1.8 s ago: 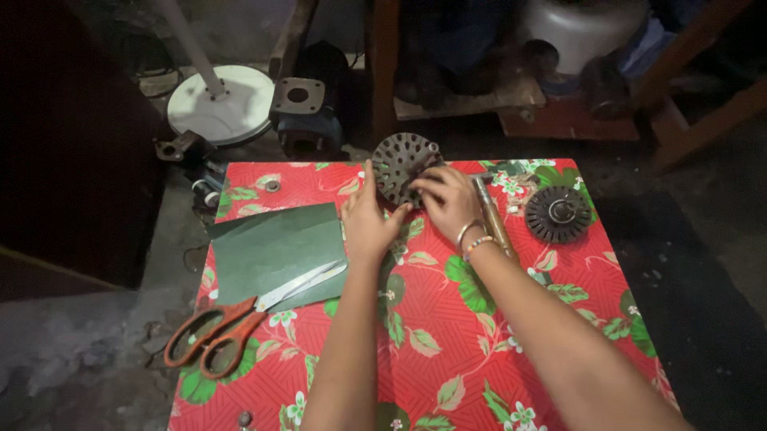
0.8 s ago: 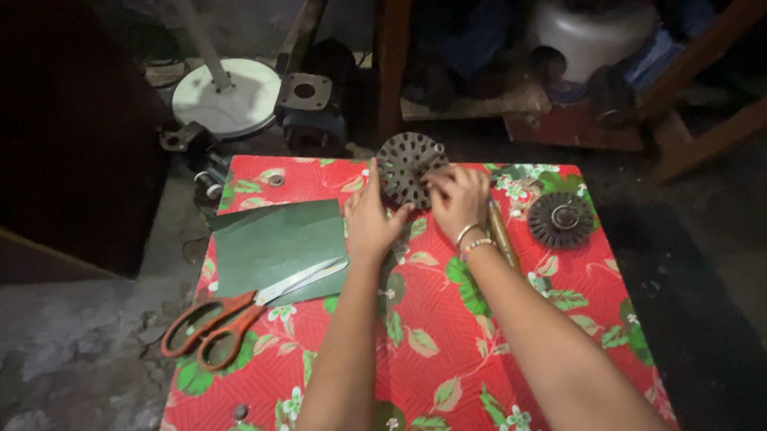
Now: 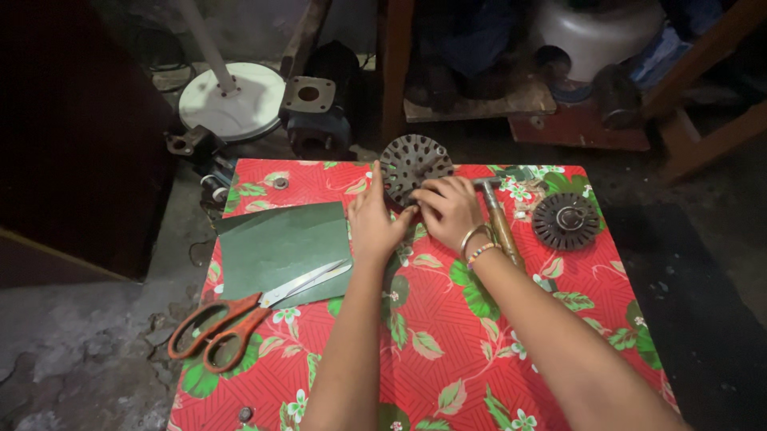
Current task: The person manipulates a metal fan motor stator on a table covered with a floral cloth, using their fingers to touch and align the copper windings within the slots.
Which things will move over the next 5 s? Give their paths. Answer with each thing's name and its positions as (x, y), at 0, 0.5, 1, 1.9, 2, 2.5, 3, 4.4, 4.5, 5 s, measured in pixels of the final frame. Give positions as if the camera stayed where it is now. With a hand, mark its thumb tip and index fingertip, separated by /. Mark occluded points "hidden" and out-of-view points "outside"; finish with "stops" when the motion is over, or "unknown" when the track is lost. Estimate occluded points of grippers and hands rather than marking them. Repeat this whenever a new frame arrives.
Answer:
small dark sandpaper piece: (425, 198) (434, 181) (433, 179) (435, 182) (427, 190) (436, 181) (443, 180) (425, 185) (433, 181) (439, 180)
right hand: (424, 204)/(415, 197) (436, 192)/(428, 187) (436, 189)/(428, 185) (434, 188)/(427, 180) (426, 195)/(420, 189) (443, 188)/(431, 182) (455, 191)/(439, 179) (435, 200)/(419, 192) (443, 192)/(429, 182) (442, 190)/(431, 180)

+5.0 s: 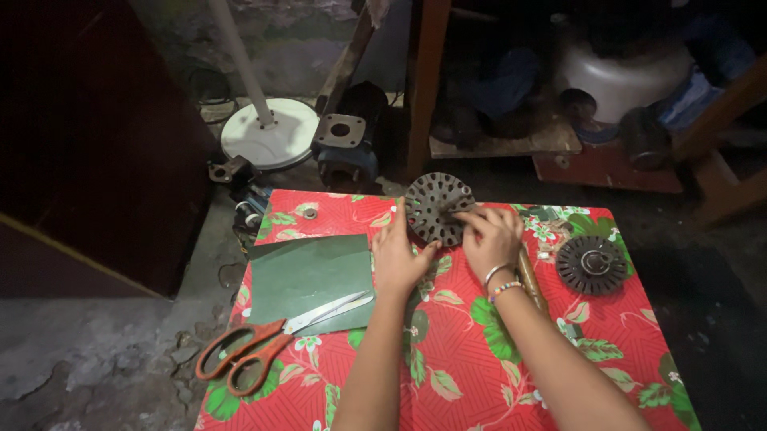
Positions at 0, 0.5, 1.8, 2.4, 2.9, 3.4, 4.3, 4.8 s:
right hand: (468, 227)/(457, 217) (466, 227)/(454, 226) (469, 222)/(457, 217) (468, 224)/(456, 217) (469, 222)/(459, 215) (461, 233)/(450, 229) stops

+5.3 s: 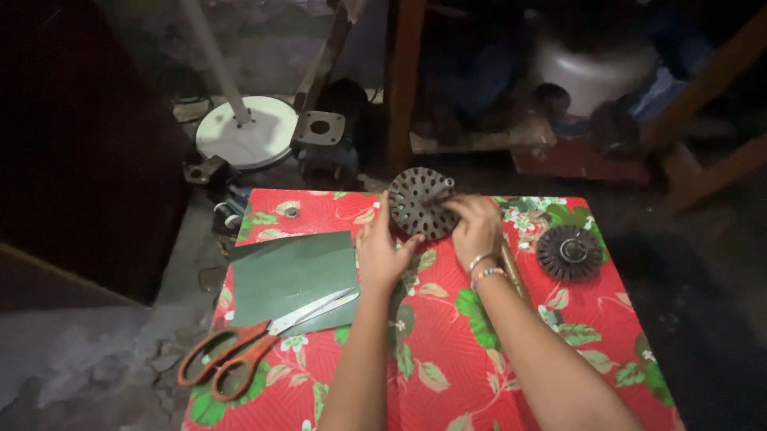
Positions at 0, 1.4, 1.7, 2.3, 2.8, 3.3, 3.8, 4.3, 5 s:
slotted metal stator with long shaft: (422, 202) (423, 202) (418, 202) (419, 204) (412, 206) (410, 211) (411, 209) (405, 208) (413, 207)
small dark sandpaper piece: (453, 204) (435, 216) (433, 220) (440, 218) (441, 215) hidden hidden hidden (441, 214)
left hand: (423, 240)/(380, 192) (427, 243)/(383, 192) (410, 222)/(383, 219) (399, 221)/(370, 197) (399, 233)/(379, 228) (407, 224)/(390, 242) (407, 227)/(389, 244) (401, 229)/(381, 244) (402, 223)/(380, 213)
right hand: (464, 217)/(447, 204) (437, 235)/(414, 209) (433, 230)/(418, 217) (438, 231)/(421, 219) (440, 226)/(427, 216) (444, 223)/(435, 216) (444, 220)/(434, 216) (428, 234)/(416, 224) (441, 222)/(432, 216)

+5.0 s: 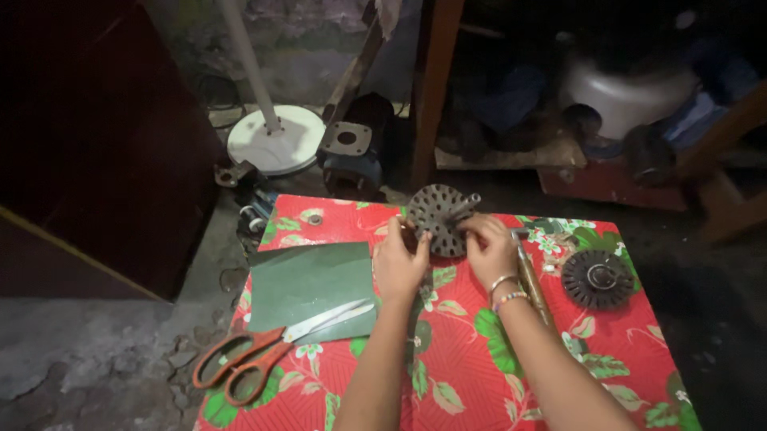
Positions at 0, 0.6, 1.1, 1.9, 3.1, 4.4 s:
small dark sandpaper piece: (469, 227) (457, 235) (469, 230) (471, 226) (473, 232) (468, 245)
left hand: (428, 234)/(407, 223) (429, 233)/(407, 207) (432, 237)/(408, 209) (447, 261)/(405, 212) stops
right hand: (467, 235)/(459, 229) (457, 246)/(447, 238) (483, 243)/(461, 228) (478, 263)/(456, 234) (466, 260)/(460, 244) (474, 259)/(474, 236)

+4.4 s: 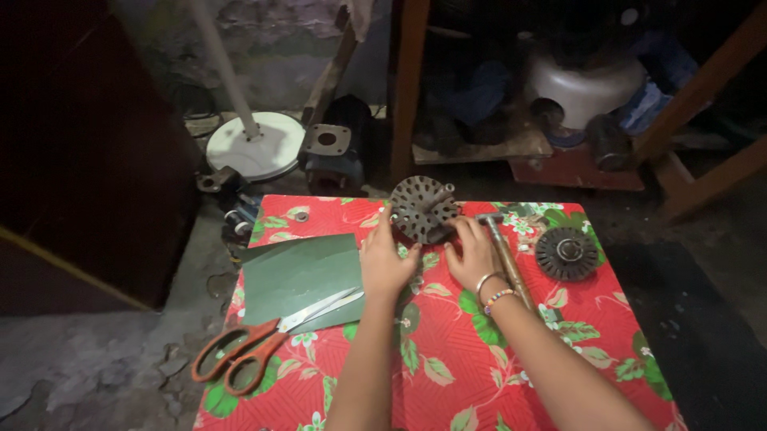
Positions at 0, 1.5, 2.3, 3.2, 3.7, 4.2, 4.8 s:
small dark sandpaper piece: (443, 232) (441, 236) (436, 241) (428, 242) (428, 243) (425, 247) (430, 234)
right hand: (449, 245)/(448, 223) (452, 241)/(446, 233) (448, 240)/(443, 234) (452, 254)/(429, 239) (452, 251)/(433, 238) (454, 248)/(436, 240) (458, 241)/(440, 233)

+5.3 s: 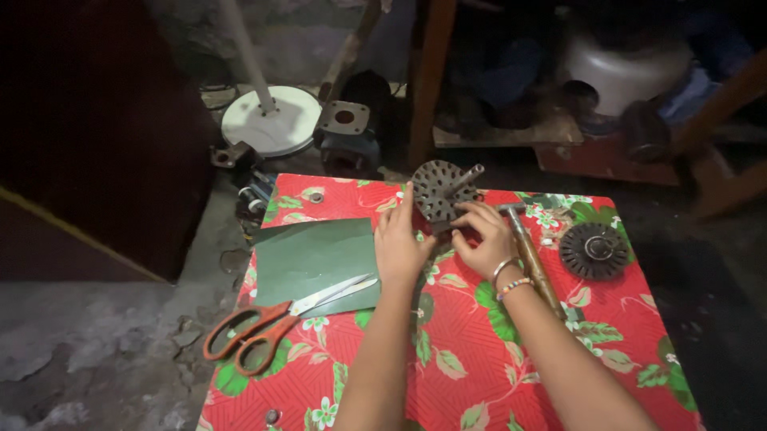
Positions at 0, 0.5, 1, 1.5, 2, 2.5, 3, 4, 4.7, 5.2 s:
small dark sandpaper piece: (446, 226) (455, 215) (466, 219) (463, 218) (460, 214) (457, 223) (459, 215) (459, 215) (469, 210) (459, 218)
left hand: (434, 240)/(407, 183) (445, 239)/(407, 183) (444, 240)/(407, 184) (446, 239)/(409, 183) (439, 238)/(403, 192) (429, 220)/(401, 195) (422, 221)/(404, 199) (426, 222)/(408, 202) (426, 224)/(408, 213) (426, 225)/(410, 214)
right hand: (458, 232)/(458, 224) (460, 225)/(452, 211) (453, 221)/(461, 217) (452, 214)/(454, 206) (451, 216)/(455, 193) (449, 222)/(442, 211) (449, 219)/(446, 210) (453, 214)/(454, 207) (456, 216)/(453, 208) (448, 218)/(446, 209)

